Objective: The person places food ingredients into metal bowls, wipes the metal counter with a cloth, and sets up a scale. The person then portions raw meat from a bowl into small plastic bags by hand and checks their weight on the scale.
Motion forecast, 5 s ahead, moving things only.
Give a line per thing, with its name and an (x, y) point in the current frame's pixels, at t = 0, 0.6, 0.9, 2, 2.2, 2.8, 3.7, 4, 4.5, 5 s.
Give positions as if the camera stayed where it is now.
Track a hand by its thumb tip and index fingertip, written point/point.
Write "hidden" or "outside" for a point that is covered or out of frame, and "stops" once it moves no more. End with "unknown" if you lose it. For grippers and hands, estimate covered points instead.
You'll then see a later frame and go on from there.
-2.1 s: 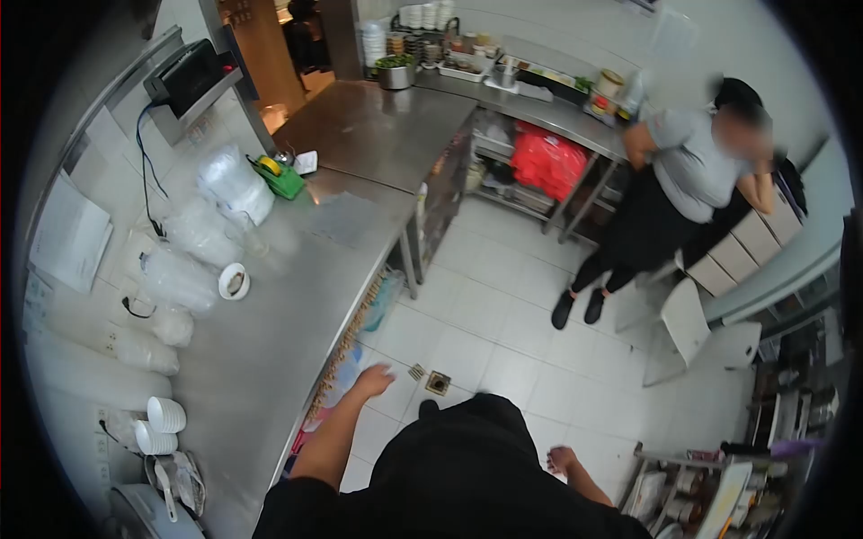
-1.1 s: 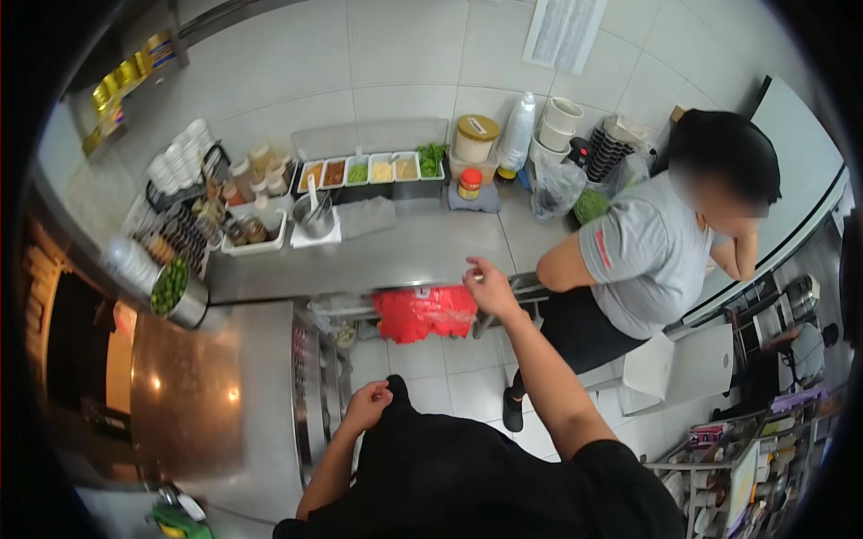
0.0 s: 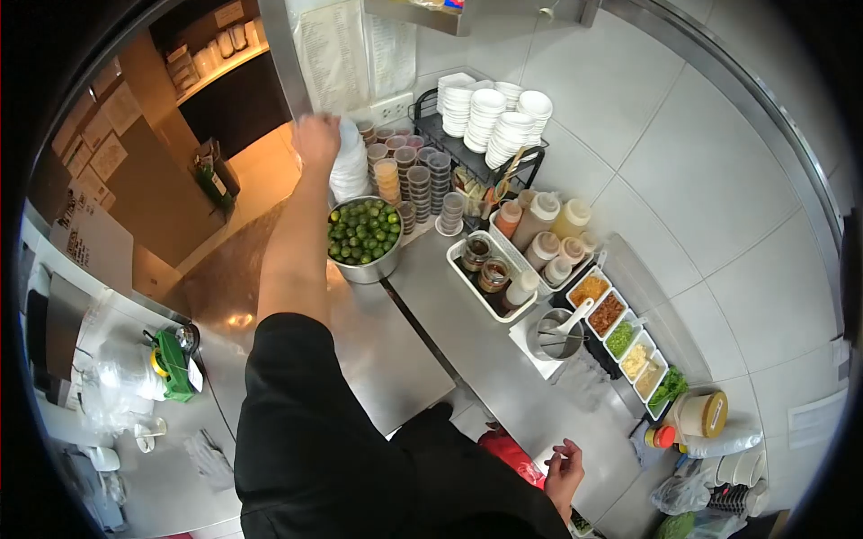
bunch of clear plastic bags: (340, 135) (319, 126) (295, 135) (332, 105) (453, 283) outside hidden hidden hidden hidden
left hand: (340, 122)/(325, 116) (328, 98)/(313, 98) (321, 92)/(304, 78) (329, 56)/(316, 57) (458, 165)/(431, 153) outside unknown
right hand: (558, 454)/(566, 439) (519, 425)/(523, 409) (518, 430)/(521, 415) (497, 516)/(507, 507) (475, 538)/(489, 531) outside unknown

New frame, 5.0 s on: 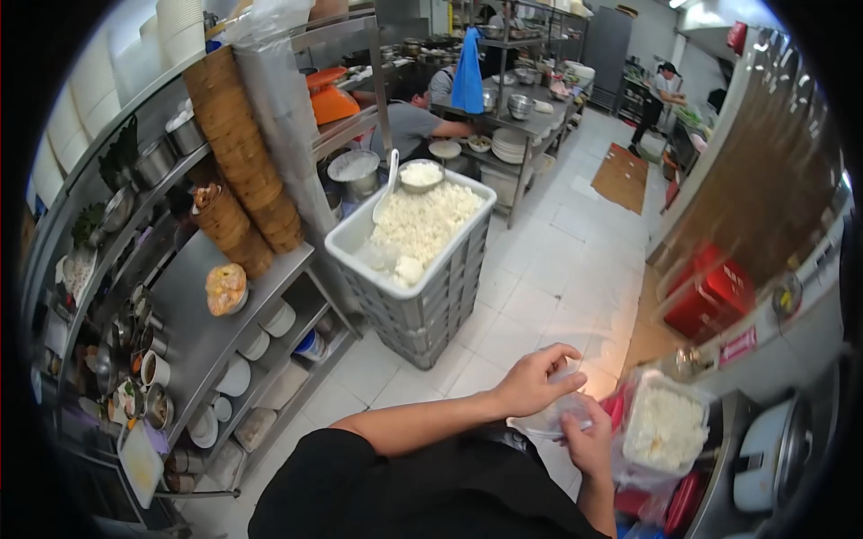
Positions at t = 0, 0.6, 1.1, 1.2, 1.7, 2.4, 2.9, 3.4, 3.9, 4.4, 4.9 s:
small clear plastic bag: (556, 411) (577, 211) (558, 173) (548, 167) (525, 153) (573, 126) (604, 120) (591, 109) (567, 102) (581, 101) (581, 103)
orange kitchen scale: (330, 97) (340, 89) (314, 107) (314, 106) (322, 101) (462, 128) (590, 108) (575, 101) (549, 97) (536, 100) (536, 100)
left hand: (576, 370)/(571, 357) (374, 93)/(345, 94) (344, 88)/(310, 105) (342, 88)/(313, 98) (352, 75)/(323, 79) (481, 106)/(474, 105) (587, 100)/(577, 96) (512, 85)/(505, 87) stops
right hand: (562, 412)/(567, 390) (585, 206)/(580, 204) (563, 171)/(560, 172) (554, 164)/(551, 165) (531, 148)/(527, 149) (564, 118)/(556, 117) (601, 111)/(592, 112) (585, 99)/(579, 102) (561, 92)/(558, 95) (572, 96)/(572, 99) (573, 98)/(573, 101)

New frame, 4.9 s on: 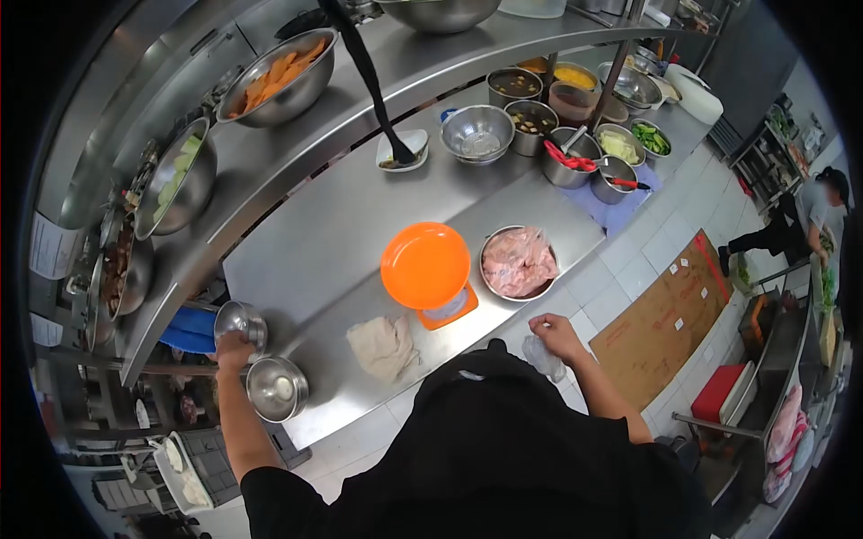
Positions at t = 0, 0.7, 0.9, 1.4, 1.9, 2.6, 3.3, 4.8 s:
small clear plastic bag: (542, 357) (541, 288) (567, 311) (629, 356) (635, 369) (635, 368) (654, 398) (609, 323)
steel mixing bowl: (240, 327) (233, 323) (246, 303) (417, 269) (426, 256) stops
steel bowl of raw meat: (519, 263) (528, 231) stops
left hand: (248, 343)/(243, 340) (237, 328)/(232, 331) (274, 327)/(271, 328) (449, 315)/(450, 314) (441, 324)/(409, 317) (442, 295)/(414, 291) (409, 261)/(399, 248) (623, 351)/(613, 302)
right hand: (532, 321)/(532, 324) (548, 252)/(541, 265) (560, 266)/(556, 284) (622, 325)/(617, 336) (629, 349)/(625, 356) (633, 342)/(625, 346) (650, 373)/(647, 378) (613, 312)/(609, 303)

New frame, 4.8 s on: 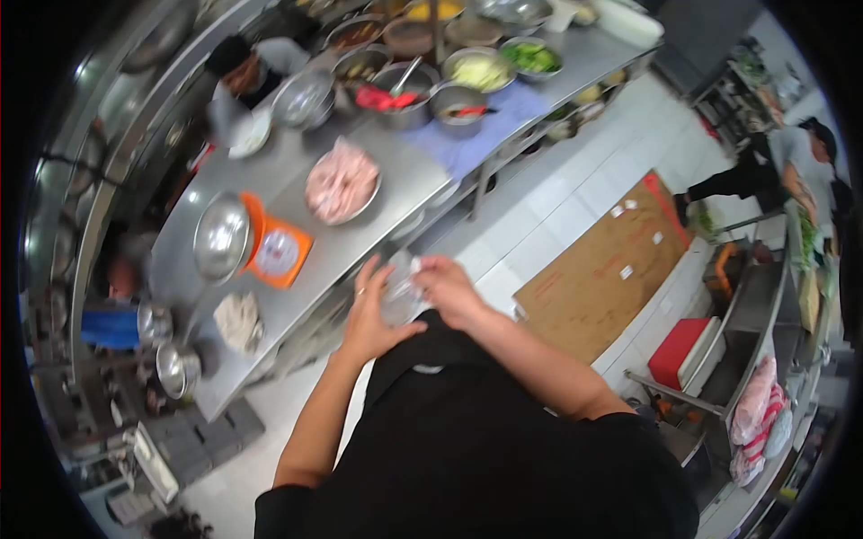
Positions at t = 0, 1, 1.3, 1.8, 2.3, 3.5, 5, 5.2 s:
small clear plastic bag: (402, 288) (313, 270) (311, 252) (314, 260) (321, 251) (327, 227) (308, 239) (314, 252)
piece of raw meat: hidden hidden hidden hidden hidden hidden (306, 224) (309, 244)
left hand: (422, 324)/(392, 264) (305, 275)/(268, 251) (318, 282)/(295, 247) (298, 251)/(305, 258) (305, 250)/(304, 258) (294, 201)/(302, 211) (296, 239)/(299, 241) (295, 242)/(304, 241)
right hand: (415, 274)/(416, 261) (336, 222)/(340, 223) (319, 204)/(323, 204) (323, 252)/(319, 241) (332, 161)/(322, 154) (316, 129)/(315, 123) (310, 222)/(302, 215) (313, 244)/(309, 242)

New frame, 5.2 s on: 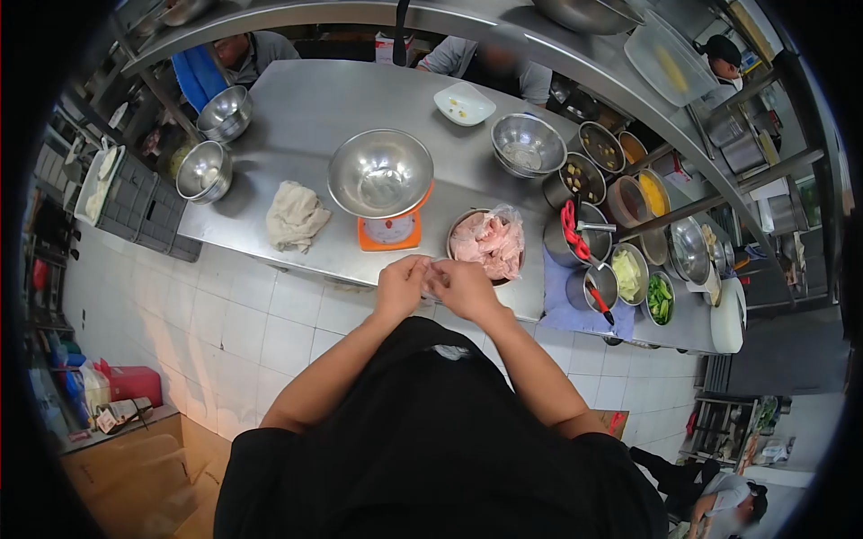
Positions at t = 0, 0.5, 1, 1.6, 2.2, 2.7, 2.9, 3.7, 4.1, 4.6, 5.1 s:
small clear plastic bag: (430, 282) (432, 280) (440, 276) (425, 267) (428, 272) (433, 263) (428, 263) (434, 261) (440, 263) (435, 196) (386, 167)
piece of raw meat: hidden (463, 241) (453, 273) hidden hidden hidden hidden hidden hidden hidden hidden
left hand: (426, 257)/(429, 261) (429, 265)/(423, 266) (437, 249)/(444, 263) (420, 254)/(412, 253) (431, 238)/(432, 255) (428, 235)/(431, 246) (419, 237)/(426, 248) (429, 233)/(433, 250) (440, 235)/(443, 250) (420, 136)/(418, 154) (366, 135)/(363, 144)
right hand: (440, 280)/(437, 273) (458, 244)/(474, 242) (456, 274)/(460, 266) (478, 233)/(482, 222) (431, 273)/(428, 265) (491, 217)/(499, 219) (494, 223)/(503, 223) (495, 259)/(498, 243) (439, 272)/(439, 258) (481, 174)/(465, 137) (417, 146)/(403, 124)

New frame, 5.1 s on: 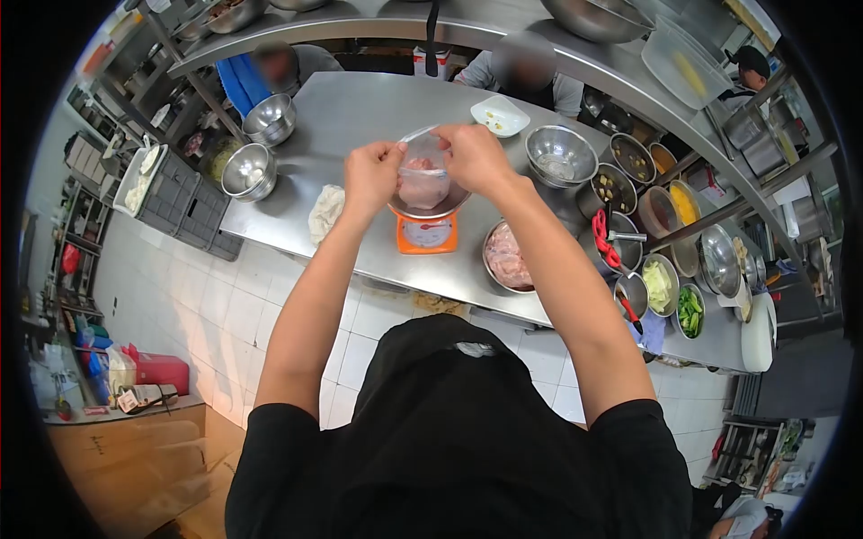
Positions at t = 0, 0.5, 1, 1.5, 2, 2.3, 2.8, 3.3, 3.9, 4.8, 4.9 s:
piece of raw meat: hidden hidden hidden hidden hidden hidden hidden (526, 236) (446, 138) hidden hidden
left hand: (405, 140)/(403, 148) (405, 156)/(379, 155) (411, 164)/(383, 156) (407, 256)/(396, 242) (397, 264)/(392, 252) (398, 280)/(393, 269) (403, 283)/(399, 273) (402, 288)/(397, 281) (389, 154)/(377, 153) (408, 168)/(380, 137) (415, 163)/(402, 134)
right hand: (452, 150)/(440, 131) (542, 169)/(537, 157) (532, 249)/(533, 237) (536, 249)/(532, 241) (536, 247)/(531, 237) (545, 232)/(542, 221) (537, 240)/(537, 239) (533, 236)/(537, 224) (452, 144)/(460, 138) (439, 132)/(449, 135) (434, 137)/(442, 138)

